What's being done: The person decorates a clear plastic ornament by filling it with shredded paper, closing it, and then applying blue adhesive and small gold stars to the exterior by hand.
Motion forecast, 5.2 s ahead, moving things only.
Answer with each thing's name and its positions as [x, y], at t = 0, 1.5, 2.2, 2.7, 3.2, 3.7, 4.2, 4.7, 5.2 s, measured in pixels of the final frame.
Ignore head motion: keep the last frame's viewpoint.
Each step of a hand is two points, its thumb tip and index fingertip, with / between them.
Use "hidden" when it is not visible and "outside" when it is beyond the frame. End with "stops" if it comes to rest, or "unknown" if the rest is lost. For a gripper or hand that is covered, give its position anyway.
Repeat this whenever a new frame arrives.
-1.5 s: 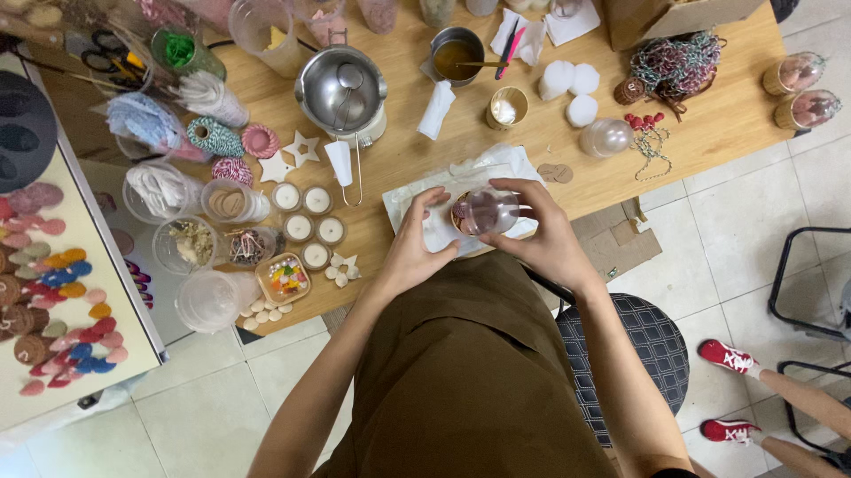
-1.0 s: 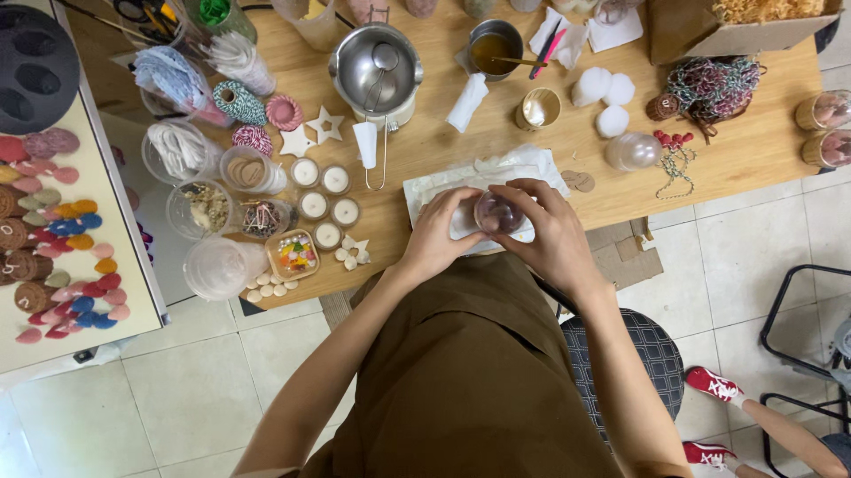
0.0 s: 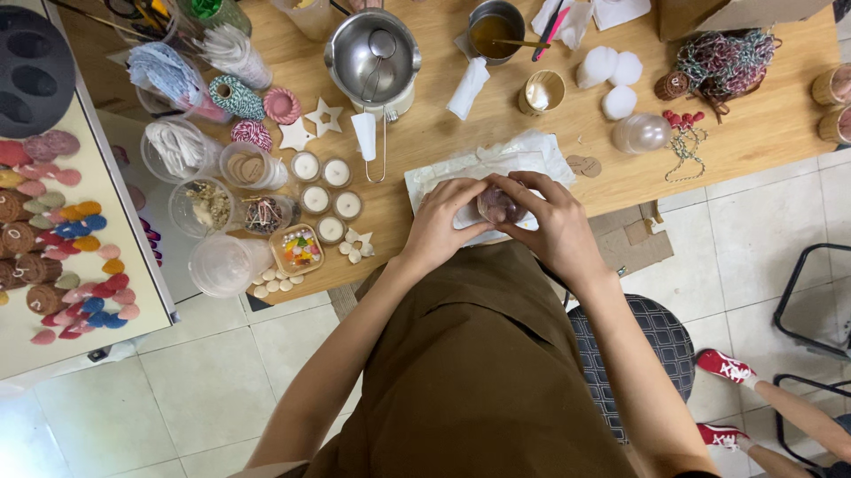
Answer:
clear domed ornament with pink filling: [499, 203] [504, 199] [495, 200] [495, 200] [511, 200] [520, 216] stops
length of green-and-white twine: [686, 151] [686, 151] [686, 151] [703, 152] [724, 150] outside [732, 191] [766, 120] [704, 130]
left hand: [490, 226]/[484, 183] [475, 201]/[475, 191] [478, 203]/[473, 175] [519, 216]/[521, 187] [556, 217]/[560, 182] outside/[817, 233] [644, 206]/[635, 242] [501, 180]/[479, 205] [446, 149]/[445, 172]
right hand: [494, 222]/[493, 176] [510, 240]/[531, 159] [571, 222]/[571, 200] [671, 178]/[691, 178] [752, 152]/[755, 157] outside outside outside outside

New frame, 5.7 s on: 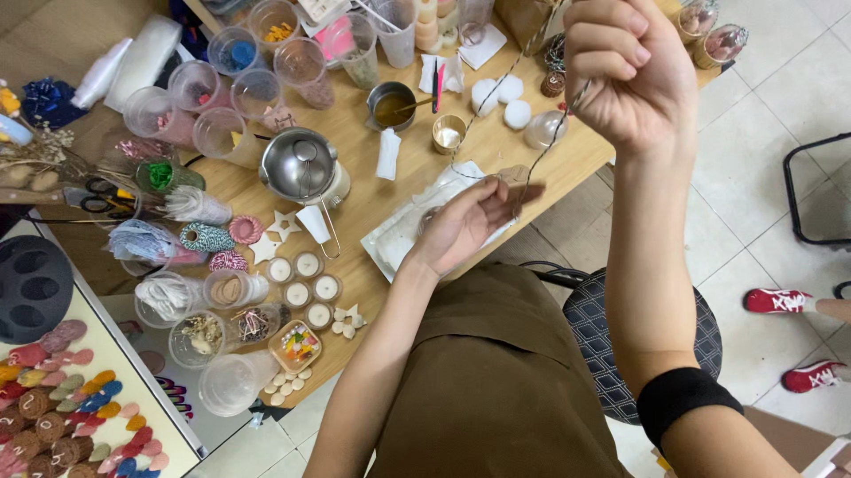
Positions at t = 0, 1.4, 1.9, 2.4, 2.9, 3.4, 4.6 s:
clear domed ornament with pink filling: [431, 223] [431, 223] [431, 223] [431, 223] [431, 223] [433, 226] [465, 255]
length of green-and-white twine: [532, 119] [452, 226] [424, 289] [432, 221] [428, 219] [418, 229] [486, 225]
left hand: [491, 182]/[499, 200] [358, 313]/[360, 325] [396, 281]/[409, 263] [399, 235]/[390, 228] [407, 206]/[392, 195] [431, 217]/[413, 178] [458, 246]/[461, 233]
right hand: outside/[641, 16] [521, 136]/[521, 146] [437, 286]/[440, 294] [466, 207]/[466, 204] [460, 249]/[438, 185] [445, 252]/[425, 203] [490, 240]/[482, 226]

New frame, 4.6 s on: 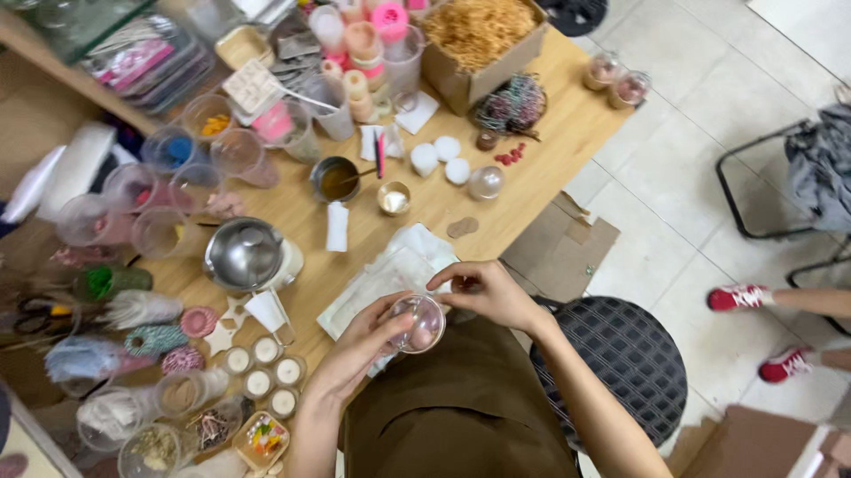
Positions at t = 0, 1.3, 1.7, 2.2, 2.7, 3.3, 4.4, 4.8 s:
clear domed ornament with pink filling: [416, 323] [388, 292] [363, 272] [349, 272] [341, 270] [350, 277] [382, 291] [400, 286]
length of green-and-white twine: [424, 300] [393, 296] [382, 298] [372, 305] [361, 315] [351, 298] [382, 299] [401, 287]
left hand: [408, 315]/[414, 295] [382, 297]/[389, 277] [348, 271]/[366, 266] [336, 272]/[346, 261] [322, 276]/[339, 256] [323, 282]/[346, 264] [368, 288]/[381, 284] [394, 283]/[407, 274]
right hand: [441, 300]/[432, 286] [414, 324]/[408, 314] [414, 328]/[407, 320] [416, 332]/[409, 323] [412, 398]/[394, 386] [376, 330]/[348, 288] [397, 273]/[403, 286] [413, 274]/[415, 280]

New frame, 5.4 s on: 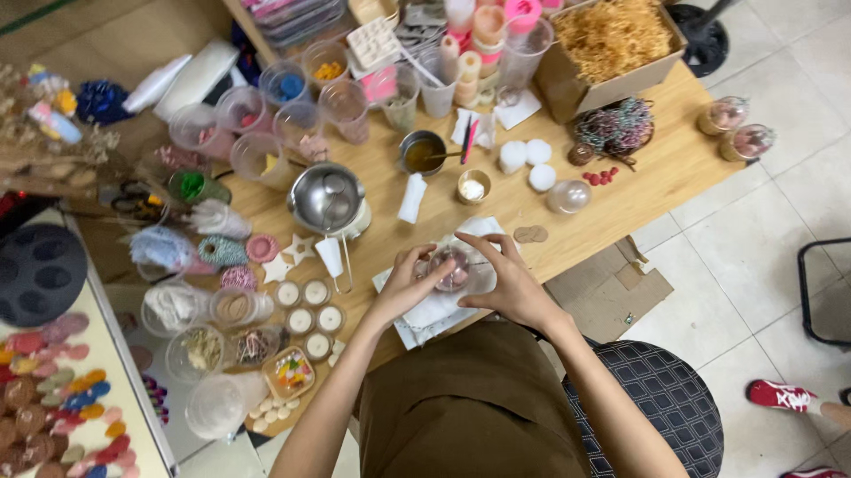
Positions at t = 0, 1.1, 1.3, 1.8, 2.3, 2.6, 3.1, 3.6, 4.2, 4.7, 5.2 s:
length of green-and-white twine: [452, 264] [451, 264] [455, 267] [464, 267] [470, 260] [469, 249] [457, 256] [483, 260] [443, 268] [449, 266] [454, 267]
left hand: [446, 265]/[431, 248] [419, 254]/[412, 253] [419, 256]/[410, 249] [402, 250]/[420, 250] [449, 252]/[453, 242] [455, 244]/[457, 225] [460, 256]/[462, 234] [445, 260]/[443, 245] [414, 276]/[412, 272] [409, 269]/[408, 267] [418, 265]/[413, 262]
right hand: [463, 307]/[458, 239] [470, 291]/[462, 226] [497, 279]/[494, 256] [514, 274]/[513, 261] [497, 257]/[497, 243] [484, 246]/[482, 234] [467, 249]/[464, 239] [567, 238]/[573, 230] [451, 291]/[443, 248] [458, 291]/[449, 251] [460, 291]/[452, 250]

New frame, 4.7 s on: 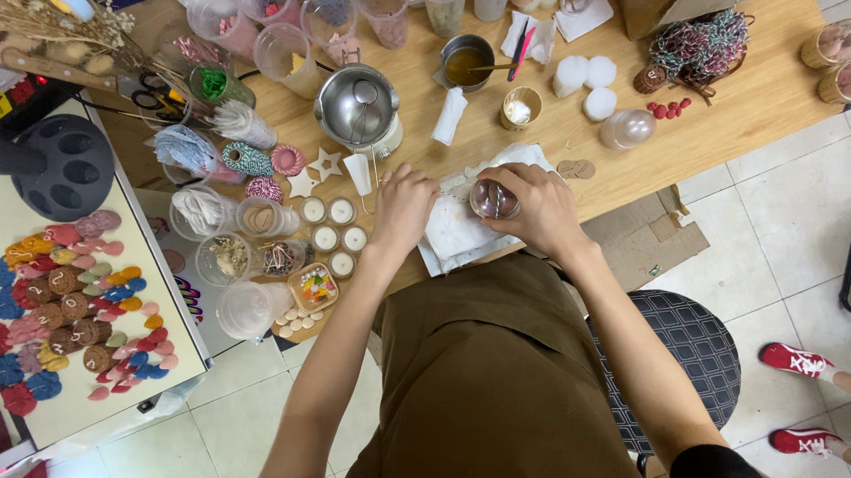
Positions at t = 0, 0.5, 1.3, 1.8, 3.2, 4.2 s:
length of green-and-white twine: [480, 197] [486, 198] [524, 181] [520, 175] [510, 188] [493, 200]
left hand: [437, 196]/[435, 194] [447, 193]/[441, 189] [489, 175]/[498, 172] [512, 182]/[517, 170] [498, 197]/[504, 190] [436, 227]/[428, 226]
right hand: [489, 224]/[484, 180] [491, 225]/[487, 178] [563, 156]/[563, 103] [532, 146]/[526, 85] [523, 182]/[519, 173] [572, 174]/[571, 171]

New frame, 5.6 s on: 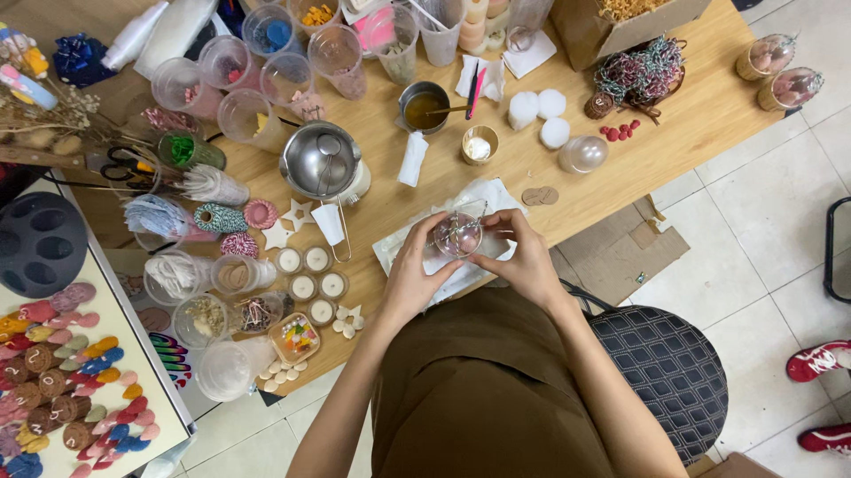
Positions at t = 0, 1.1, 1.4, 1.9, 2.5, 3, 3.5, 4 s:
left hand: [463, 265]/[443, 213] [456, 259]/[450, 230] [456, 258]/[454, 233] [459, 257]/[450, 230] [458, 261]/[433, 228] [458, 257]/[422, 224] [445, 254]/[442, 257] [433, 252]/[434, 257]
right hand: [472, 259]/[490, 222] [465, 267]/[479, 222] [463, 266]/[473, 225] [467, 267]/[476, 232] [473, 267]/[486, 221] [486, 247]/[488, 214] [477, 229]/[480, 219] [469, 225]/[472, 216]

